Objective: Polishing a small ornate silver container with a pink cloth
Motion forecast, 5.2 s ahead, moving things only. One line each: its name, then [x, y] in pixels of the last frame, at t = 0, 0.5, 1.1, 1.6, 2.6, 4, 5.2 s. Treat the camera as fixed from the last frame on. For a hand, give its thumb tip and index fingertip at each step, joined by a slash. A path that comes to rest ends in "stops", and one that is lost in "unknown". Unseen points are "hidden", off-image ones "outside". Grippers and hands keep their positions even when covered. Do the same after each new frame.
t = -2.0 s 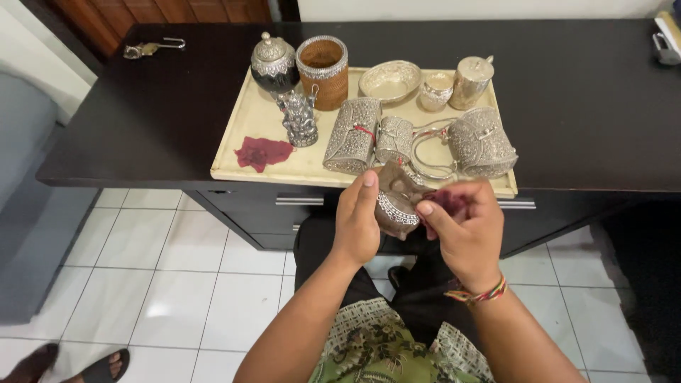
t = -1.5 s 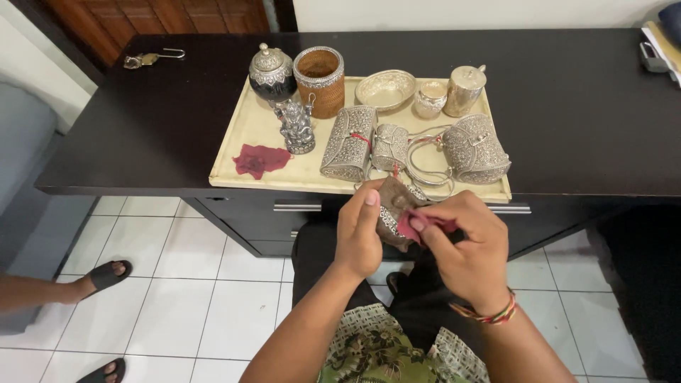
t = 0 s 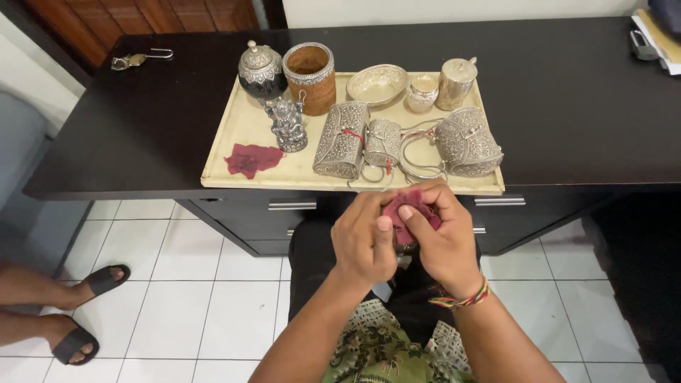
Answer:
brown owl-shaped container with silver trim: [402, 229] [401, 224] [384, 211] [381, 218] [385, 227] stops
pink polishing cloth: [410, 216] [408, 209] [398, 197] [397, 208] [395, 213] [410, 218] [406, 227]
left hand: [382, 219]/[400, 199] [382, 210]/[400, 195] [364, 175]/[380, 178] [363, 186]/[378, 186] [365, 194]/[381, 197] [377, 191]/[395, 194] [365, 199]/[379, 199]
right hand: [403, 206]/[414, 212] [402, 199]/[415, 211] [394, 194]/[395, 191] [389, 197]/[385, 202] [393, 208]/[400, 216] [410, 207]/[402, 203] [408, 216]/[393, 197]

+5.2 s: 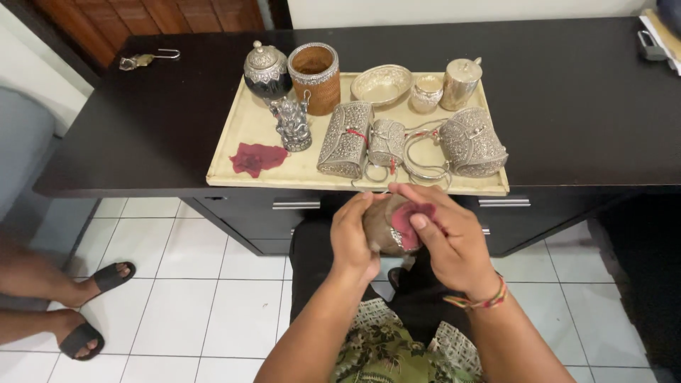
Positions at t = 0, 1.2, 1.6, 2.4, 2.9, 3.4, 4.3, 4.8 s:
right hand: [413, 213]/[399, 193] [413, 208]/[406, 193] [410, 209]/[401, 190] [401, 218]/[407, 197] [399, 204]/[415, 213] [397, 206]/[408, 212] [403, 222]/[398, 191] [402, 221]/[398, 191]

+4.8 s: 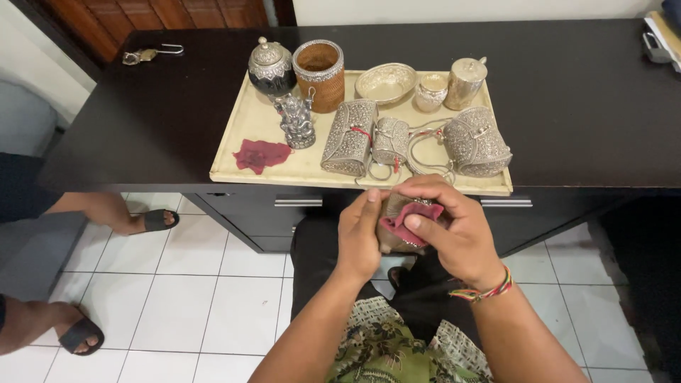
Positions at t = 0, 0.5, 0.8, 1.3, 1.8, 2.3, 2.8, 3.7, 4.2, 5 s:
brown owl-shaped container with silver trim: [400, 222] [385, 221] [389, 220] [398, 229] [401, 231] [405, 230] [407, 230] [398, 230] [395, 232] [394, 240]
pink polishing cloth: [413, 223] [418, 229] [411, 233] [413, 247] [401, 249] [401, 250] [405, 251] [422, 247] [408, 245] [428, 247]
left hand: [375, 187]/[395, 199] [363, 198]/[382, 195] [369, 192]/[385, 190] [381, 200]/[392, 210] [385, 205]/[392, 216] [387, 205]/[396, 216] [391, 205]/[397, 218] [378, 195]/[399, 201] [379, 203]/[397, 203] [384, 209]/[400, 212]
right hand: [406, 220]/[402, 190] [427, 218]/[425, 211] [407, 225]/[425, 220] [401, 243]/[398, 198] [399, 246]/[401, 201] [397, 247]/[403, 203] [402, 249]/[405, 200] [411, 239]/[407, 199] [404, 232]/[405, 200] [423, 229]/[407, 204]

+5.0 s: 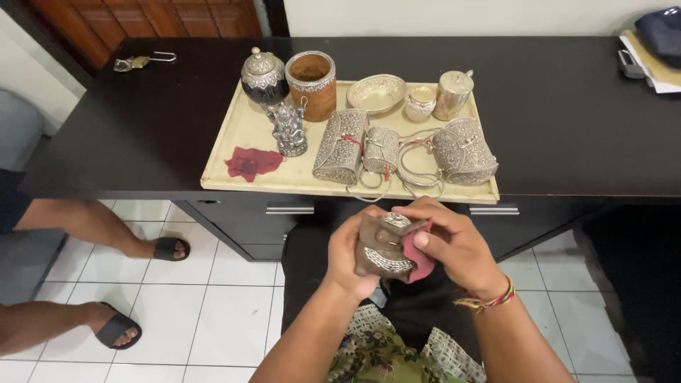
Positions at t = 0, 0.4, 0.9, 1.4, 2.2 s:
left hand: [376, 216]/[392, 219] [384, 218]/[392, 227] [386, 221]/[392, 229] [379, 215]/[384, 224] [378, 210]/[371, 224]
right hand: [415, 236]/[399, 212] [410, 245]/[403, 215] [409, 251]/[402, 215] [411, 241]/[398, 214] [404, 234]/[402, 205]

